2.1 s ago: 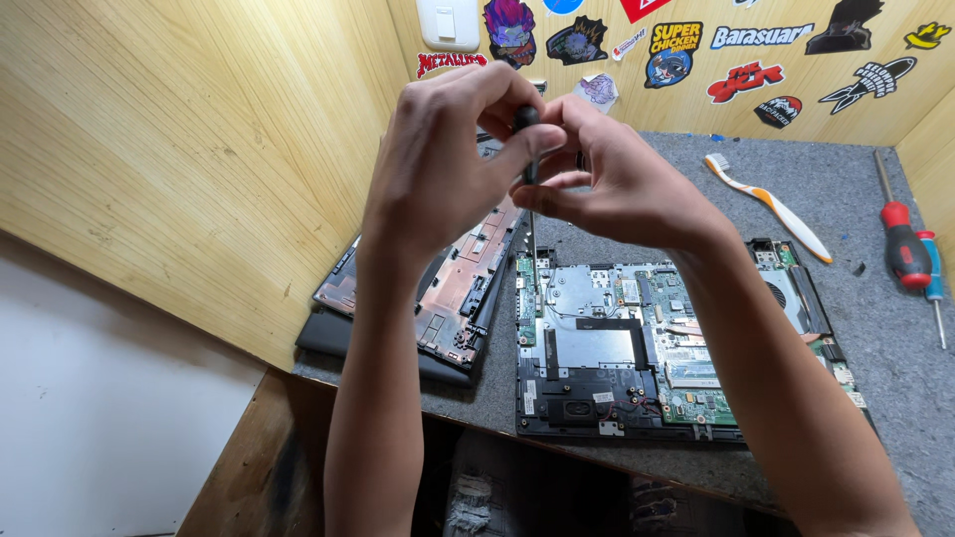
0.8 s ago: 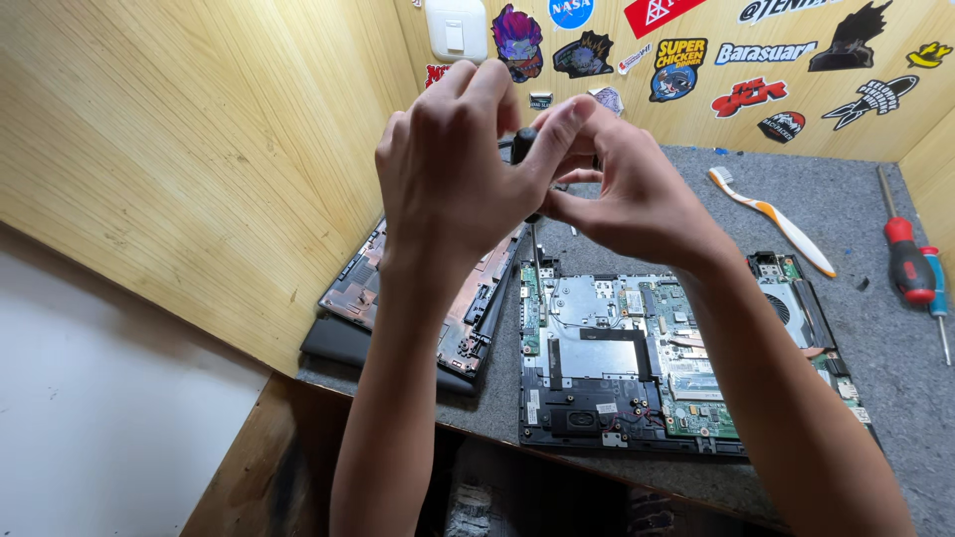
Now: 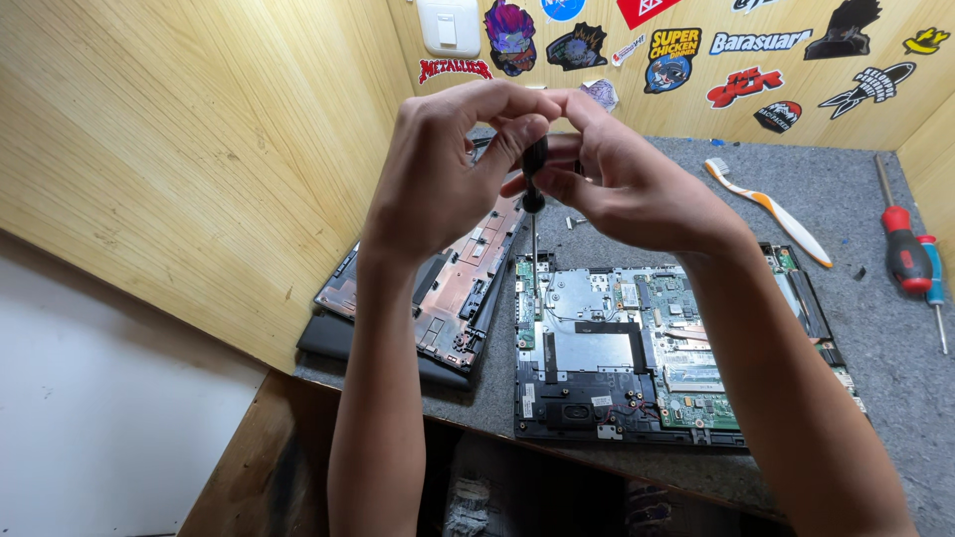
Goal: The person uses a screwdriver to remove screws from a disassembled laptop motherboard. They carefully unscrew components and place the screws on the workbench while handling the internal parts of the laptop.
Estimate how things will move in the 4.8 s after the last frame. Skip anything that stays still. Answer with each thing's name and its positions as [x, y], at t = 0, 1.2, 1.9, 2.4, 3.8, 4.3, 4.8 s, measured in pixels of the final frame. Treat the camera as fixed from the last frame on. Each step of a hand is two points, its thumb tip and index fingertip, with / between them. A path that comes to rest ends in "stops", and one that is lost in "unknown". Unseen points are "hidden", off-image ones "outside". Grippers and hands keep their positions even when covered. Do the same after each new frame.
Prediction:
black-handled screwdriver: [534, 182] [521, 197] [525, 178] [587, 127] [650, 100] [646, 102] [562, 167]
left hand: [548, 120]/[552, 115] [540, 111]/[520, 88] [510, 121]/[484, 138] [529, 285]/[524, 294] [570, 237]/[555, 222] [525, 211]/[528, 222] [523, 319]/[525, 297]
right hand: [526, 179]/[506, 112] [514, 188]/[519, 122] [513, 169]/[532, 106] [588, 93]/[623, 40] [659, 45]/[672, 34] [655, 48]/[666, 37] [570, 140]/[555, 66]

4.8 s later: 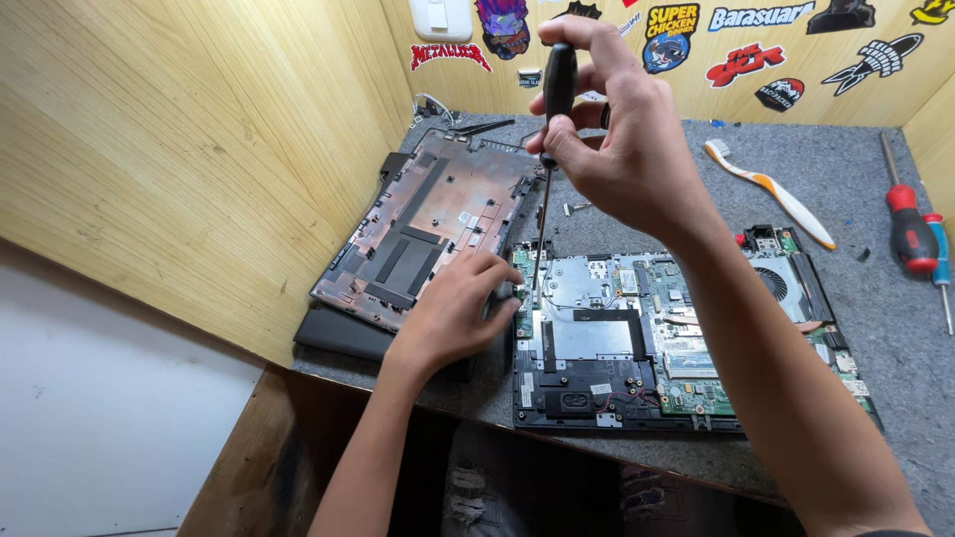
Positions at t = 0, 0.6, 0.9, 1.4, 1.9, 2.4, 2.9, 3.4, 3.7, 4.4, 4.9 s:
black-handled screwdriver: [552, 146] [517, 184] [513, 189] [505, 196] [507, 217] [518, 196] [508, 204] [501, 213] [514, 222] [518, 220] [502, 213]
left hand: [518, 305]/[520, 284] [513, 327]/[513, 320] [512, 326]/[514, 324] [508, 319]/[512, 320] [500, 229]/[530, 209] [534, 229]/[522, 216] [527, 229]/[522, 216] [536, 255]/[523, 229] [511, 245]/[525, 211] [524, 244]/[527, 223] [516, 246]/[507, 207]
right hand: [559, 118]/[542, 40] [520, 162]/[503, 103] [517, 163]/[501, 105] [506, 179]/[493, 124] [480, 178]/[479, 164] [490, 191]/[471, 158] [518, 179]/[499, 162] [460, 226]/[468, 196] [525, 211]/[457, 148] [510, 210]/[460, 131] [509, 198]/[490, 166]

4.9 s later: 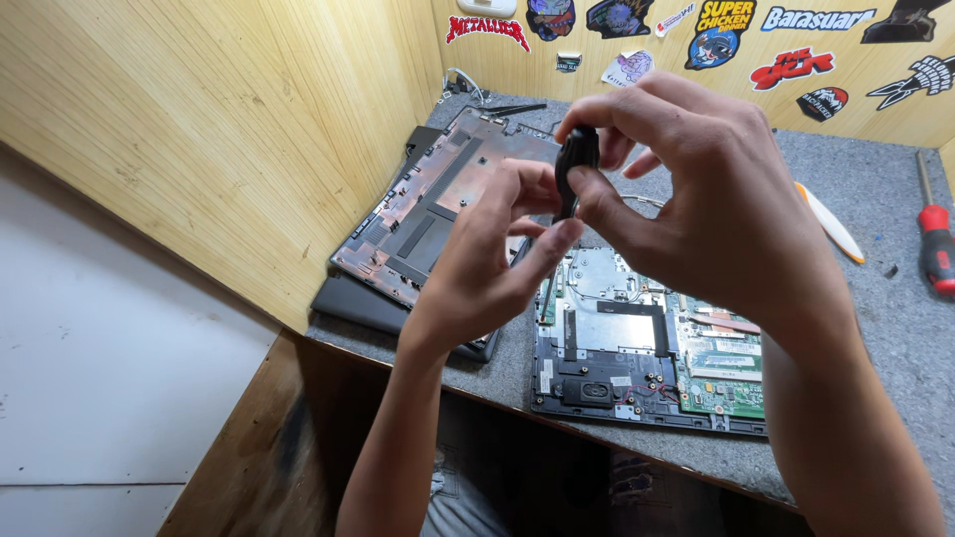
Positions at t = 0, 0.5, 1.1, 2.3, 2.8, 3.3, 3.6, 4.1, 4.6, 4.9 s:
black-handled screwdriver: [569, 194] [574, 210] [586, 205] [699, 132] [786, 94] [927, 104] outside outside outside outside
small green circuit board: [545, 301] [545, 301] [545, 301] [545, 301] [545, 301] [545, 301] [545, 301] [542, 286] [572, 309] [666, 250]
left hand: [577, 229]/[569, 189] [599, 236]/[590, 208] [593, 239]/[603, 213] [545, 253]/[549, 239] [562, 205]/[580, 212] [554, 272]/[562, 256] [564, 341]/[536, 302] [559, 319]/[536, 308] [518, 308]/[511, 306] [597, 245]/[601, 241]
right hand: [583, 178]/[567, 142] [576, 194]/[551, 130] [589, 194]/[551, 128] [774, 56]/[799, 13] outside/[878, 34] unknown

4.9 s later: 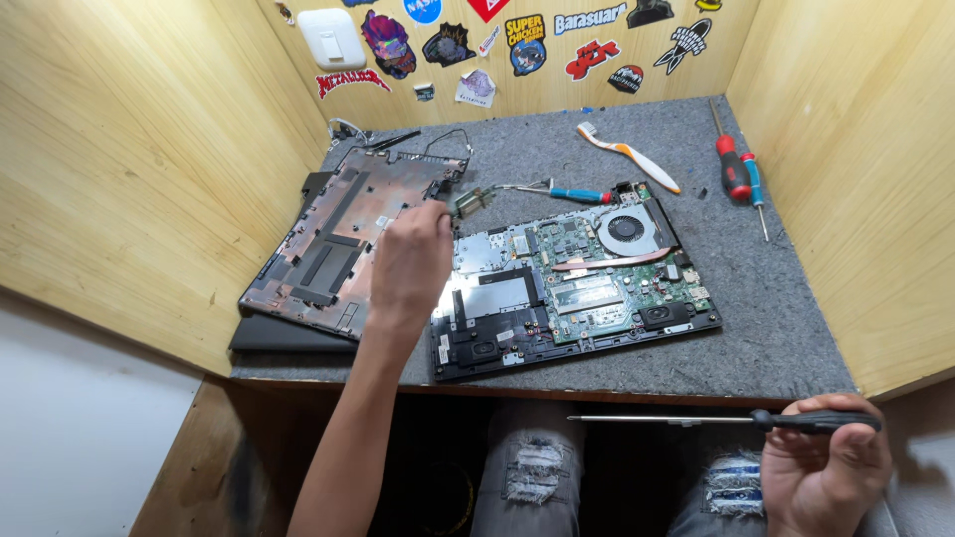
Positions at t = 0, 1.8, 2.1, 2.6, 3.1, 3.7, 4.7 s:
black-handled screwdriver: [758, 421] [753, 418] [719, 430] [728, 413] [733, 413] [779, 435] [660, 242]
small green circuit board: [469, 204] [560, 171] stops
left hand: [446, 223]/[450, 220] [462, 208]/[456, 208] [471, 232]/[457, 229] [506, 176]/[508, 172] [550, 172]/[555, 173] [533, 258]/[536, 228] [560, 340]/[566, 316]
right hand: [862, 429]/[835, 407] [835, 411]/[828, 403] [798, 430]/[795, 421] [808, 421]/[801, 408] [811, 418]/[801, 406] [883, 437]/[855, 407] [723, 203]/[735, 173]

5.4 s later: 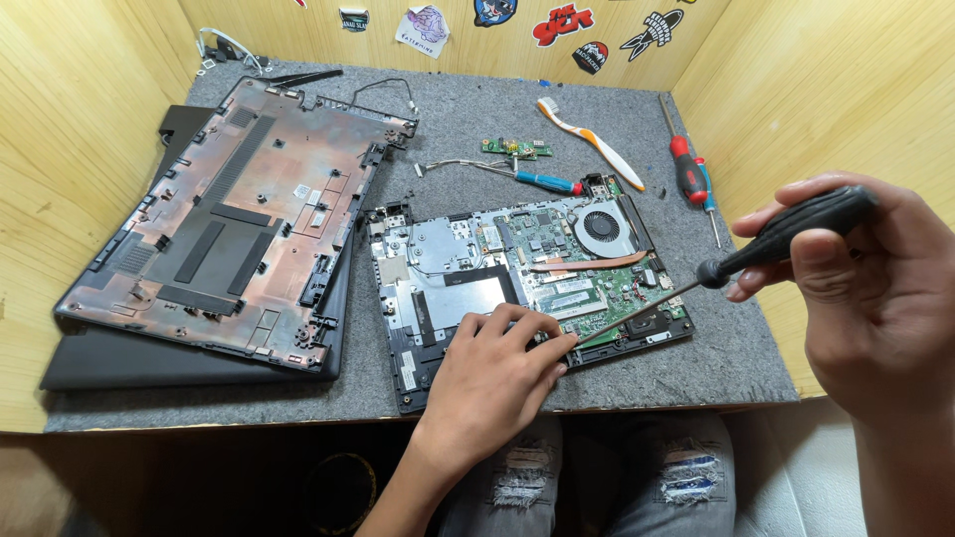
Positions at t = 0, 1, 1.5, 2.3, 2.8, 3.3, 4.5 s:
black-handled screwdriver: [716, 272] [703, 270] [704, 251] [710, 255] [726, 264] [722, 240] [713, 243]
left hand: [560, 366]/[571, 342] [599, 306]/[614, 270] [668, 304]/[651, 294] [697, 304]/[703, 243] [754, 282]/[711, 261] [699, 264]/[702, 245] [735, 285]/[687, 252]
right hand: [804, 233]/[793, 204] [734, 250]/[731, 225] [717, 228]/[753, 177] [770, 218]/[736, 138] [715, 240]/[724, 170] [728, 254]/[730, 156] [724, 281]/[703, 135]

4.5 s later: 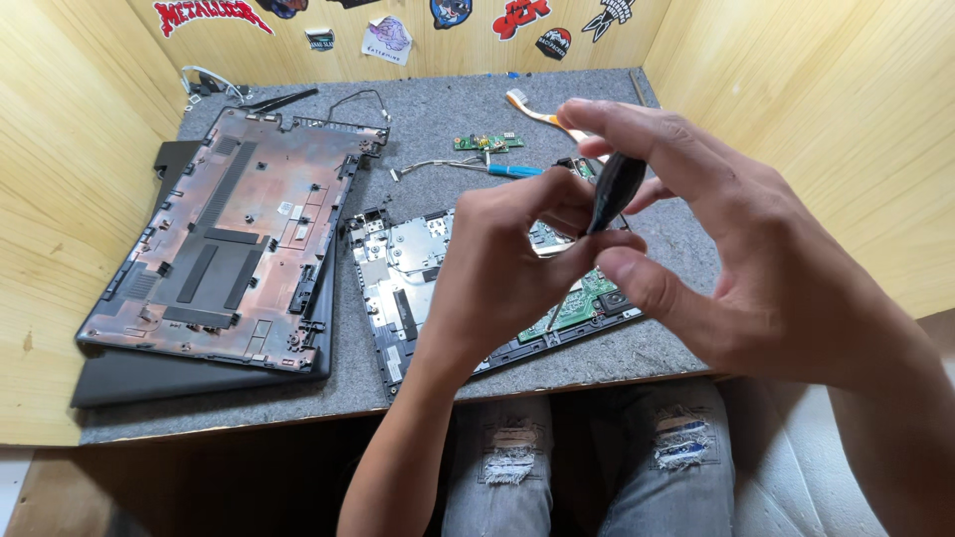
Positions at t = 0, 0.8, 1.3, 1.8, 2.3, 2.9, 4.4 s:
black-handled screwdriver: [603, 216] [623, 241] [638, 226] [581, 219] [448, 183] [425, 216] [719, 210]
left hand: [640, 253]/[592, 227] [646, 251]/[623, 226] [645, 249]/[619, 232] [604, 237]/[604, 209] [474, 197]/[472, 172] [450, 224]/[442, 195] [607, 302]/[612, 300]
right hand: [604, 250]/[565, 122] [597, 219]/[600, 146] [613, 228]/[607, 137] [665, 222]/[658, 148] [554, 302]/[548, 287] [680, 256]/[678, 248] [772, 144]/[792, 114]

